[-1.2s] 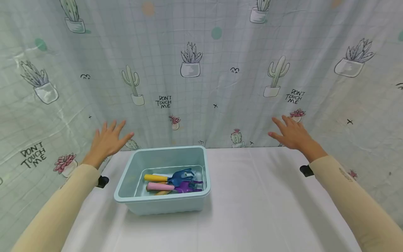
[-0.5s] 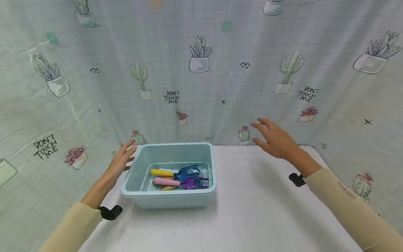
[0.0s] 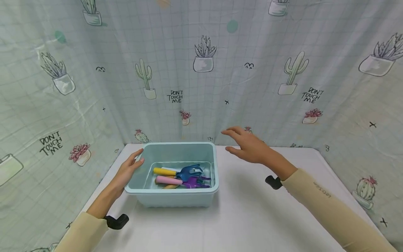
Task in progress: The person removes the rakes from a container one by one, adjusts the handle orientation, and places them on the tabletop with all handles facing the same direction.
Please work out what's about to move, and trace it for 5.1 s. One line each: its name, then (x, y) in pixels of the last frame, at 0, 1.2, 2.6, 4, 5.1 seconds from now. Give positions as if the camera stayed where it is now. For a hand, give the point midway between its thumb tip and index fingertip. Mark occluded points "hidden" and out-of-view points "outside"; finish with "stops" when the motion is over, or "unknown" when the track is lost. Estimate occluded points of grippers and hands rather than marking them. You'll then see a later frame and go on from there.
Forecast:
blue rake with yellow handle: (178, 174) (178, 174) (178, 173) (173, 167) (171, 161)
right hand: (223, 141) (162, 159) (165, 171) (164, 165) (161, 159)

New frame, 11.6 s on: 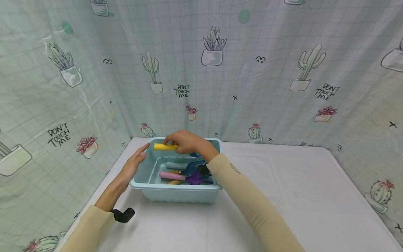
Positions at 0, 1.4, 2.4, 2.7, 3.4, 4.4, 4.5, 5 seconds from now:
blue rake with yellow handle: (181, 148) (190, 143) (217, 139) (226, 140) (247, 141) (255, 150) (255, 151) (255, 155)
right hand: (169, 147) (179, 143) (206, 140) (215, 139) (233, 139) (243, 149) (243, 150) (243, 154)

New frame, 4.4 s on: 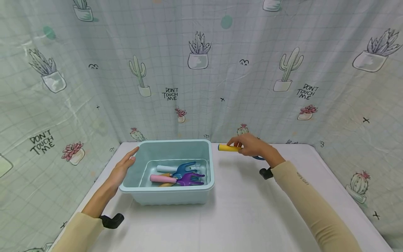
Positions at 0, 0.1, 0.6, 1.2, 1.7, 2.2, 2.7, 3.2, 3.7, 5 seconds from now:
blue rake with yellow handle: (243, 150) (243, 150) (243, 154) (243, 161) (244, 164) stops
right hand: (232, 149) (232, 150) (232, 154) (232, 160) (232, 163) (232, 163) (231, 163) (230, 163) (230, 163) (222, 146)

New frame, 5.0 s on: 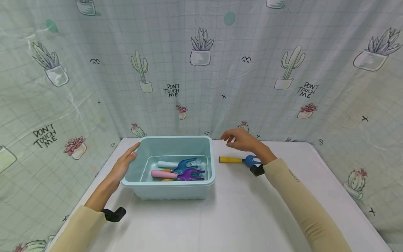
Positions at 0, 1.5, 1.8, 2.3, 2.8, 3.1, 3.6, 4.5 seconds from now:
right hand: (223, 143) (197, 141) (190, 142) (174, 149) (161, 154) (159, 159) (159, 162) (158, 158)

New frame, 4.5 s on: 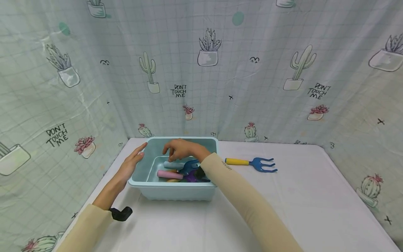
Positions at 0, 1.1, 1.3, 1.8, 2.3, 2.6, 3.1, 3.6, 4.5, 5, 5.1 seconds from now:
purple rake with pink handle: (184, 176) (184, 176) (184, 176) (184, 176) (184, 176) (184, 177) (183, 175) (182, 173) (178, 167) stops
right hand: (164, 158) (167, 167) (168, 169) (167, 174) (171, 177) (172, 177) (172, 175) (169, 171) (163, 168) stops

